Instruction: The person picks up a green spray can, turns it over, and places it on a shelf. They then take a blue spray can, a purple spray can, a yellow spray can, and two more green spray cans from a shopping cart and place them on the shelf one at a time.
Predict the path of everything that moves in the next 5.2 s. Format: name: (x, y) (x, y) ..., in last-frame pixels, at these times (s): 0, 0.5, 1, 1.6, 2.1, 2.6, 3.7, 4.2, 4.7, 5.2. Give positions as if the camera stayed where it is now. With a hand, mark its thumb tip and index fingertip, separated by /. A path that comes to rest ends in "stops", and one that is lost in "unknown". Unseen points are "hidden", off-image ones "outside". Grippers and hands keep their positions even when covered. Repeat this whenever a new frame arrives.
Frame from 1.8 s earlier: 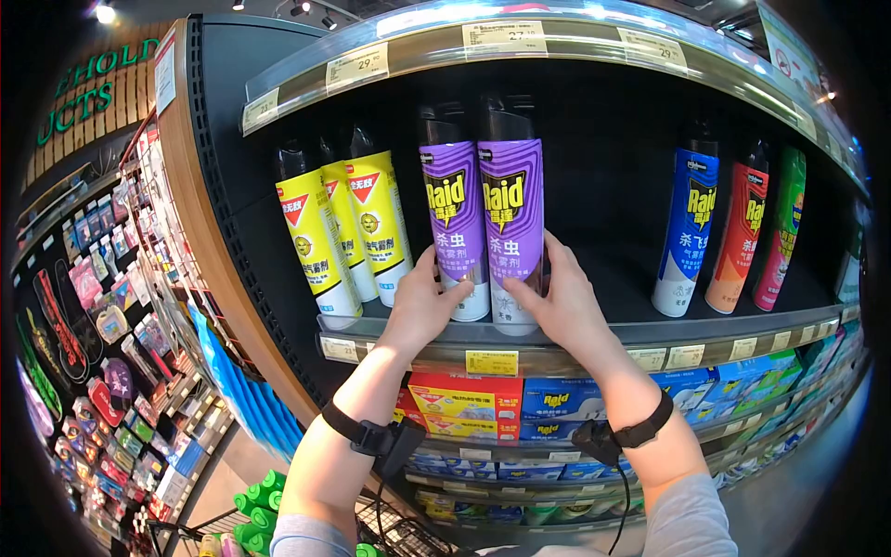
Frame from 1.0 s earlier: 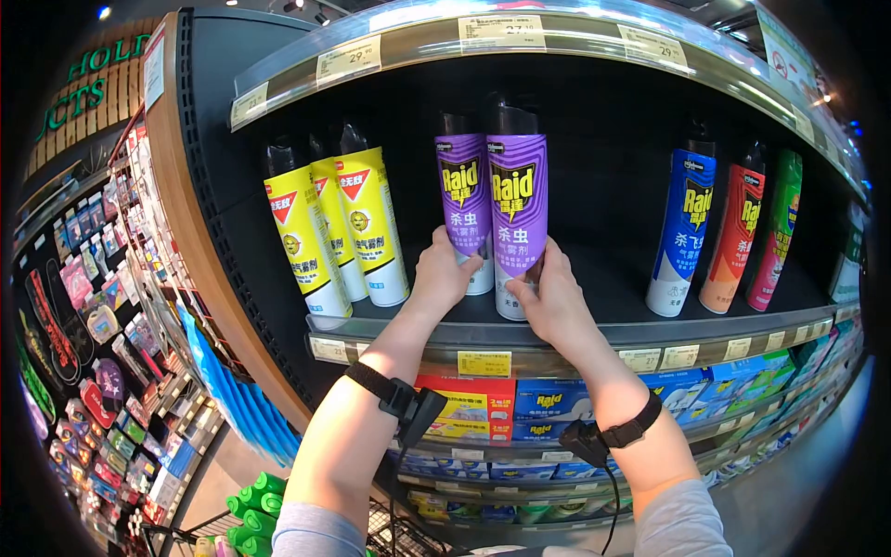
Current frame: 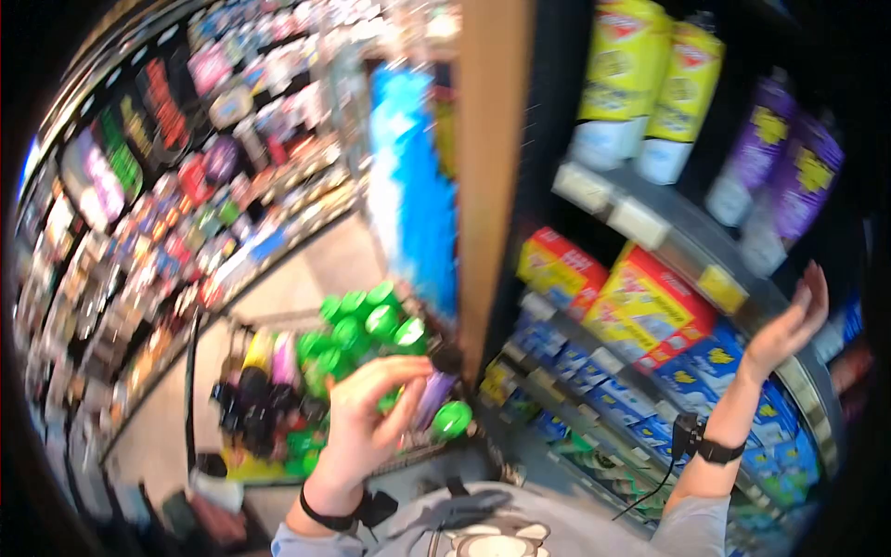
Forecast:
yellow spray can with black cap: hidden (256, 363) (256, 363) (248, 355) (258, 394) (433, 398) (756, 139) (713, 83) (675, 80) (676, 83)
left hand: (418, 384)/(424, 373) (239, 458)/(239, 450) (251, 488)/(246, 474) (243, 492)/(237, 476) (271, 451)/(212, 391) (372, 501)/(383, 436) (642, 275)/(660, 146) (627, 202)/(628, 131) (620, 190)/(618, 116) (604, 196)/(575, 125)
right hand: (809, 290)/(818, 268) (402, 368)/(406, 375) (260, 413)/(254, 361) (241, 368)/(240, 339) (250, 413)/(247, 334) (459, 425)/(502, 342) (672, 206)/(740, 157) (669, 140)/(708, 112) (639, 146)/(678, 118) (645, 145)/(689, 132)

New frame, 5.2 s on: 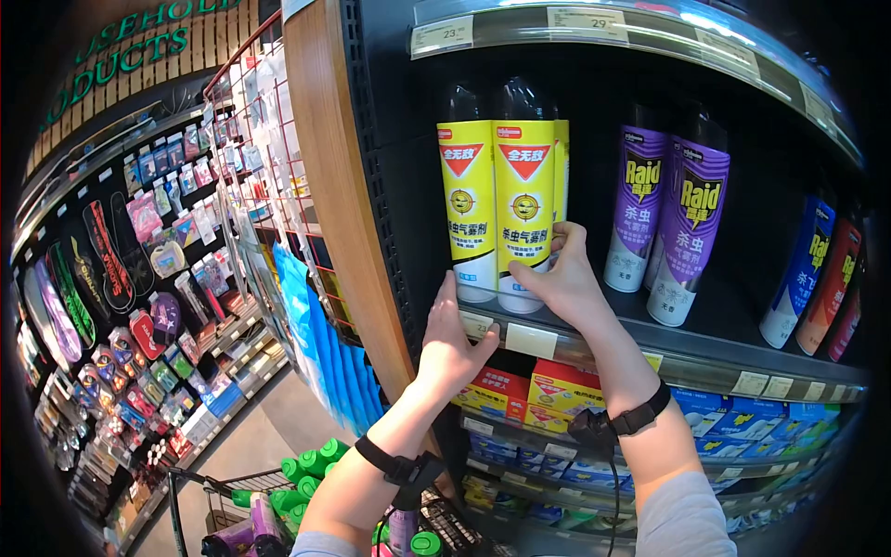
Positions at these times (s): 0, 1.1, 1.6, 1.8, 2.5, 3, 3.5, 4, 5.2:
purple Raid spray can: (257, 529) (257, 529) (257, 529) (257, 529) (252, 533) (247, 518) outside outside outside
left hand: (489, 328)/(444, 273) (481, 328)/(449, 276) (372, 545)/(365, 535) outside outside outside outside/(248, 556) outside outside
right hand: (513, 267)/(559, 228) (512, 269)/(551, 234) (578, 232)/(596, 211) (491, 338)/(500, 309) outside/(238, 535) (249, 535)/(240, 508) outside/(326, 544) outside outside

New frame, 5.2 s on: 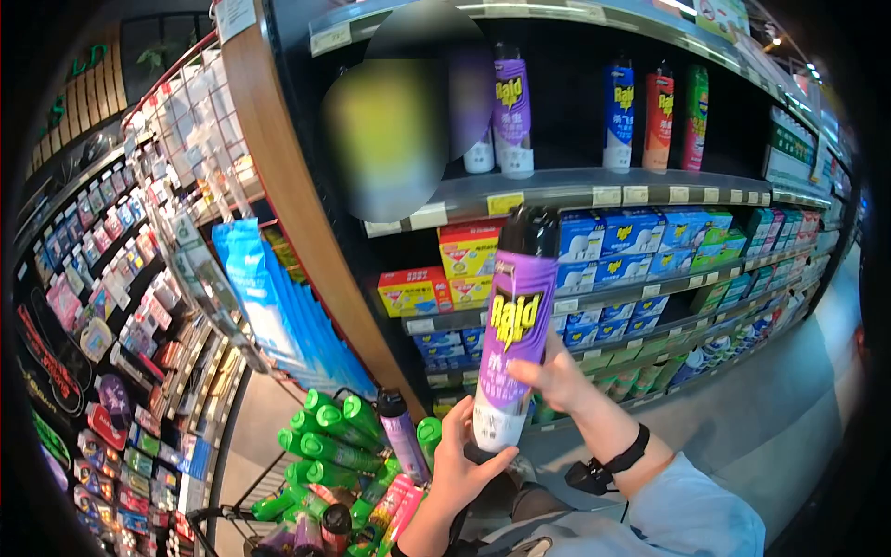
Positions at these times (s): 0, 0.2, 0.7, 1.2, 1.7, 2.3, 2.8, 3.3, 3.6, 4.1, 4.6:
purple Raid spray can: (512, 331) (495, 329) (442, 158) (462, 100) (470, 109) (471, 108) (473, 108) stops
left hand: (515, 454)/(472, 400) (525, 425)/(496, 387) (507, 232)/(474, 205) (493, 153)/(474, 138) (497, 161)/(476, 146) (501, 156)/(468, 134) (500, 156)/(471, 136) (499, 149)/(443, 115) (512, 240)/(511, 208) (402, 467)/(395, 458) outside/(366, 553)
right hand: (508, 367)/(508, 311) (498, 387)/(491, 315) (488, 225)/(504, 159) (482, 150)/(502, 107) (516, 150)/(534, 111) (517, 149)/(528, 112) (516, 149)/(528, 113) (513, 143)/(539, 105) (533, 123)/(553, 99) (422, 322)/(423, 326) (403, 501)/(382, 486)

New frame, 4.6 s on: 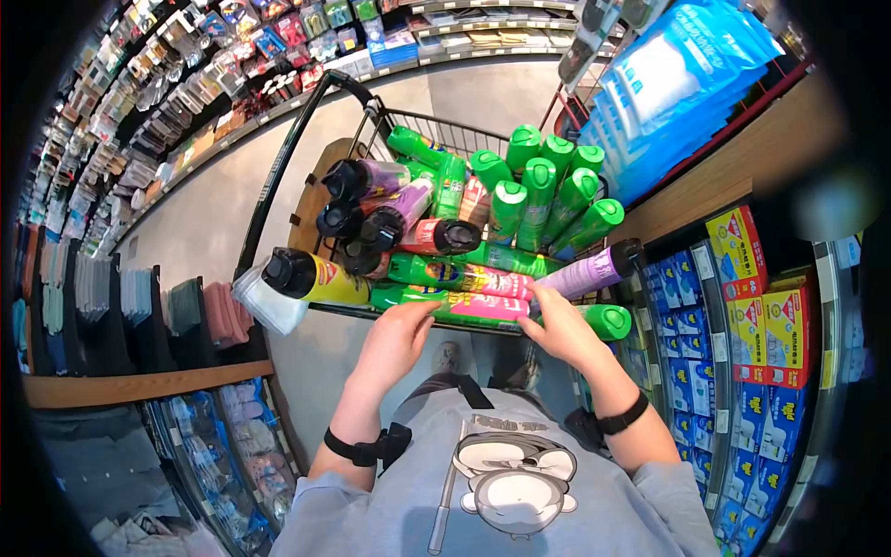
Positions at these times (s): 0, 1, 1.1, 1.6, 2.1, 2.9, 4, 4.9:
green and pink spray can: (457, 304) (457, 298) (469, 297) (584, 307) (576, 248) (678, 473) outside outside
left hand: (431, 322)/(435, 306) (403, 332)/(392, 299) (403, 332)/(394, 301) (501, 356)/(527, 343) (576, 233)/(599, 231) (654, 515)/(689, 466) outside outside
right hand: (522, 322)/(531, 287) (506, 294)/(516, 285) (511, 298)/(522, 283) (629, 404)/(699, 348) (601, 415)/(617, 364) (617, 509)/(676, 472) outside outside

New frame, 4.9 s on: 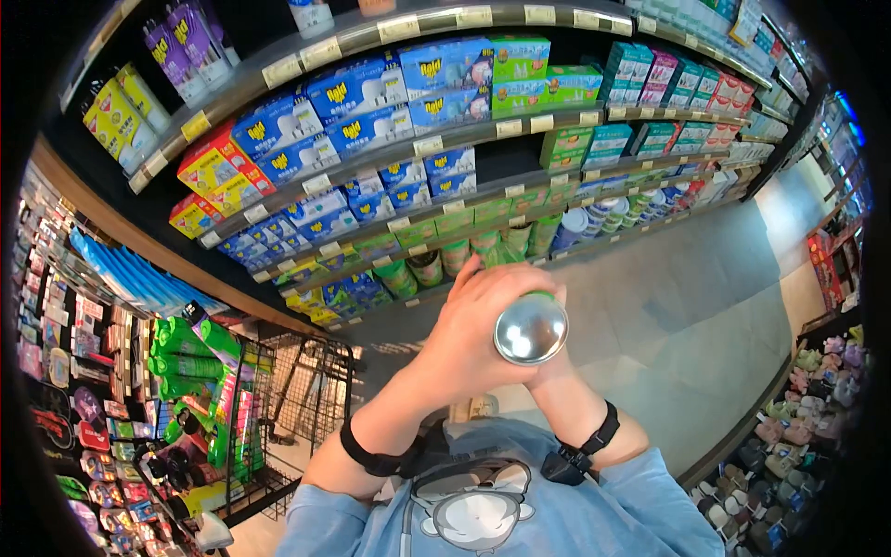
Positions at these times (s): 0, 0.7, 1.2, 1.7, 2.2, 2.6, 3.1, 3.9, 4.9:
green and pink spray can: (530, 323) (581, 208) (535, 159) (513, 4) outside outside outside outside outside
left hand: (534, 364)/(551, 293) (539, 324)/(514, 273) (532, 265)/(505, 235) (511, 93)/(487, 59) outside outside outside outside outside
right hand: (541, 275)/(504, 276) (554, 243)/(575, 211) (510, 204)/(536, 162) (486, 58)/(508, 26) outside outside outside outside outside

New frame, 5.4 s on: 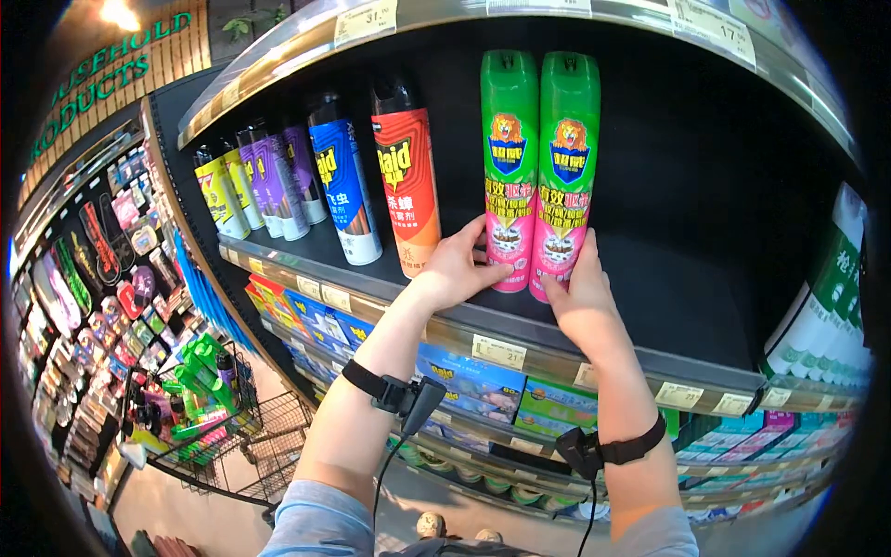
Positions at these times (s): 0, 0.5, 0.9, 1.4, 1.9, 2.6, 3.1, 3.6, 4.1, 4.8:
green and pink spray can: (510, 174) (512, 195) (512, 195) hidden hidden hidden hidden hidden hidden hidden
green and pink spray can: hidden hidden hidden (198, 423) (198, 423) (198, 425) (172, 410) (148, 365) (148, 371) (150, 380)
left hand: (510, 271)/(493, 216) (399, 409)/(395, 387) (230, 524)/(228, 520) (194, 521)/(190, 515) (171, 476)/(167, 471) (160, 454)/(160, 450) (164, 437)/(164, 430) (138, 393)/(160, 391) (136, 378)/(150, 381) (135, 373)/(142, 374)
right hand: (545, 280)/(586, 231) (573, 254)/(635, 212) (327, 404)/(319, 382) (197, 432)/(197, 430) (193, 423)/(192, 412) (196, 427)/(191, 419) (179, 418)/(172, 401) (141, 353)/(150, 349) (148, 349)/(154, 358) (160, 363)/(157, 376)

